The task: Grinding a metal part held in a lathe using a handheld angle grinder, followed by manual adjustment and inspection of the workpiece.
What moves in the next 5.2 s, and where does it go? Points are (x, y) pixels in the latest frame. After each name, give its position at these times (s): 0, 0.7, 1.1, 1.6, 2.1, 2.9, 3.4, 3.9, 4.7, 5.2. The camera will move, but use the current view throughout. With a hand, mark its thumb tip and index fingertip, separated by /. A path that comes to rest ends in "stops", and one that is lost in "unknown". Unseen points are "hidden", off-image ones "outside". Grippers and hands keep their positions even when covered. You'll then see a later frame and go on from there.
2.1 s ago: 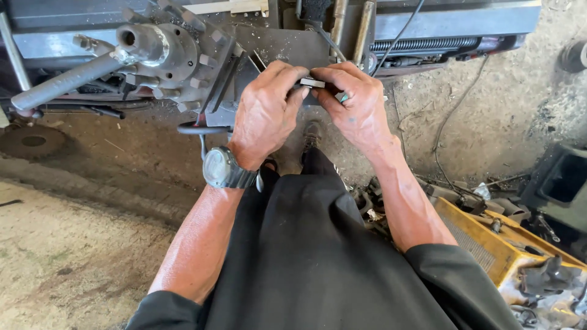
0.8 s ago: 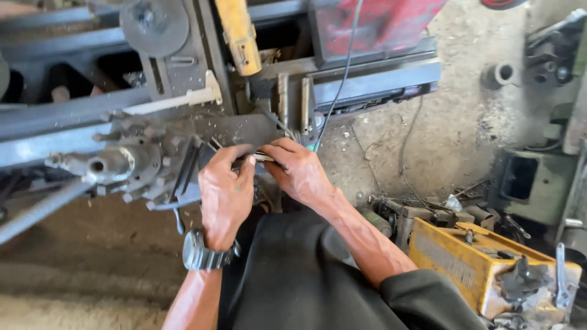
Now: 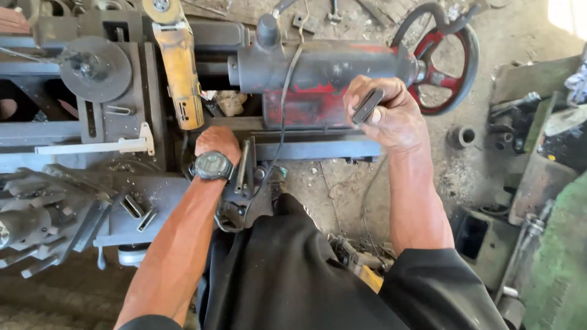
small flat metal sleeve: (368, 105) (337, 61) (332, 60) (337, 60) (343, 75) hidden hidden hidden hidden (342, 66)
thick steel rod: (234, 161) (209, 114) (189, 93) (338, 8) (356, 10) (360, 15) (359, 19) (350, 11) (360, 16) (336, 30)
left hand: (217, 143)/(223, 148) (222, 123)/(198, 114) (184, 81)/(164, 62) (359, 23)/outside (372, 27)/outside (384, 15)/outside (386, 21)/outside (368, 22)/outside (381, 20)/outside unknown
right hand: (371, 116)/(355, 104) (334, 67)/(334, 55) (336, 66)/(331, 54) (334, 64)/(332, 55) (330, 67)/(342, 69) (332, 72)/(335, 60) (331, 68)/(340, 63) (332, 73)/(342, 65) (329, 69)/(338, 63) (328, 64)/(342, 70)

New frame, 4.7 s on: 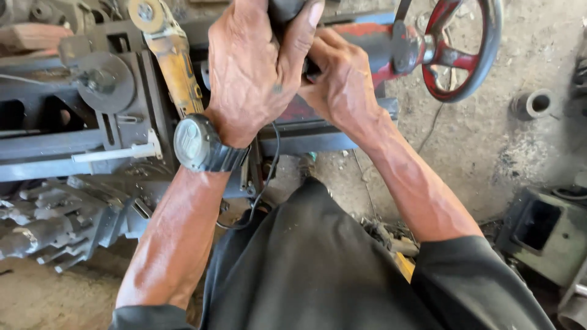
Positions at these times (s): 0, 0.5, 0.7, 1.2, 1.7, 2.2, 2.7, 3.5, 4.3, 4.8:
small flat metal sleeve: hidden (305, 60) (289, 56) (284, 49) (357, 88) (383, 136) (271, 204) (121, 300) (135, 277) (138, 274)
thick steel rod: (285, 11) (245, 38) (228, 50) (246, 158) (325, 146) (326, 126) (318, 126) (318, 126) hidden hidden
right hand: (291, 65)/(299, 57) (289, 60)/(305, 65) (298, 62)/(305, 65) (292, 63)/(298, 58) (352, 100)/(363, 98) (379, 151)/(388, 144) (277, 210)/(275, 202) (124, 297)/(133, 290) (138, 279)/(147, 273) (137, 277)/(146, 268)

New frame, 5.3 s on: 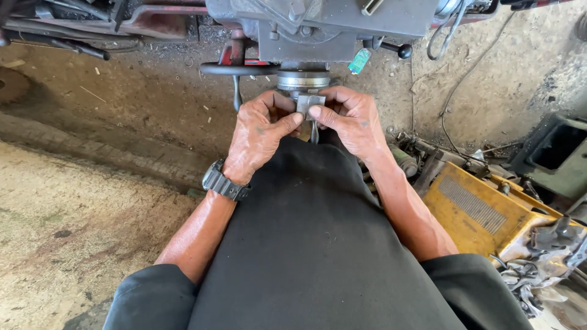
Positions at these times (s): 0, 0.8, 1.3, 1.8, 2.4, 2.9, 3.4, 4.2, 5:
small flat metal sleeve: (311, 105) (313, 104) (314, 103) (315, 106) (312, 76) (308, 68) stops
left hand: (301, 115)/(294, 109) (307, 108)/(303, 102) (311, 112)/(307, 102) (309, 113)/(309, 96) (309, 79)/(310, 71) (302, 73)/(303, 60) (301, 71)/(299, 64) stops
right hand: (311, 109)/(315, 102) (312, 109)/(316, 101) (314, 112)/(320, 104) (314, 117)/(321, 106) (313, 83)/(314, 69) (310, 73)/(313, 59) stops

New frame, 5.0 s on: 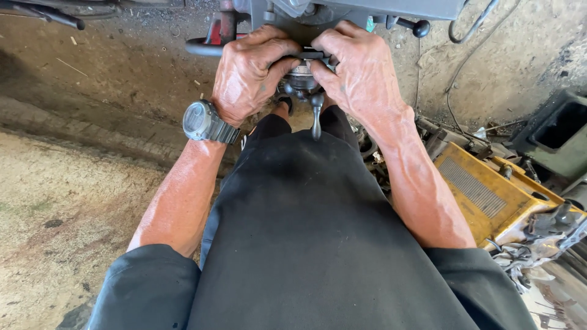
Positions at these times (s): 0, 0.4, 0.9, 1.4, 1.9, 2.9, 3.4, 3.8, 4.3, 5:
right hand: (315, 61)/(317, 49) (311, 68)/(327, 54) (300, 111)/(312, 105) (298, 106)/(306, 89) (299, 105)/(304, 86) (303, 111)/(303, 102) (310, 105)/(301, 107) (263, 102)/(268, 124) (292, 87)/(288, 96) (302, 95)/(305, 85)

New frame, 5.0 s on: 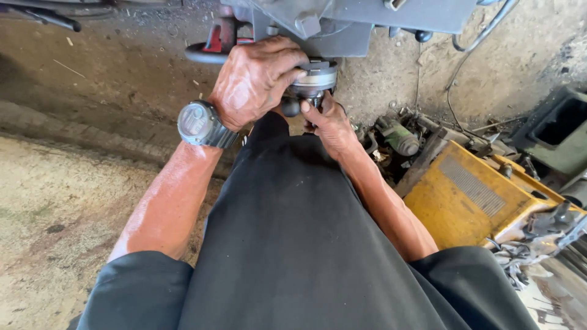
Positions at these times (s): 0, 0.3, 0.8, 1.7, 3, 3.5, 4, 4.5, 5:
left hand: (304, 69)/(303, 62) (301, 68)/(302, 66) (301, 70)/(304, 61) (304, 71)/(302, 68) (287, 77)/(294, 76) (304, 73)/(297, 75) (308, 73)/(305, 67) (301, 69)/(302, 69) (297, 67)/(301, 71)
right hand: (303, 106)/(306, 94) (297, 107)/(315, 106) (306, 109)/(319, 101) (262, 112)/(282, 109) (304, 104)/(324, 123) (308, 108)/(313, 112) (306, 107)/(310, 108) (303, 106)/(312, 112) (302, 106)/(316, 118)

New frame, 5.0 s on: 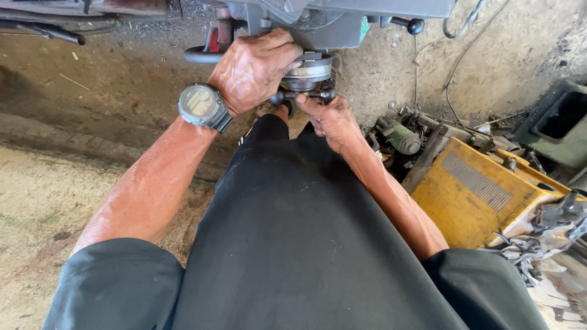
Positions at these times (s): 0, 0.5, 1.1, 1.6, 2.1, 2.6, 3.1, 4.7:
ball crank handle with dial: (303, 93) (306, 94) (301, 94) (311, 97) (313, 104) (297, 96) (300, 96) (262, 117)
left hand: (290, 56)/(294, 60) (294, 77)/(287, 46) (341, 107)/(279, 90) (338, 79)/(296, 91) (344, 92)/(317, 101) (323, 92)/(304, 100) (319, 103)/(306, 116) (331, 172)/(338, 130)
right hand: (298, 98)/(312, 110) (304, 101)/(317, 119) (310, 65)/(294, 66) (276, 102)/(265, 103) (315, 153)/(307, 151) (286, 192)/(281, 190) (244, 189)/(240, 187) unknown

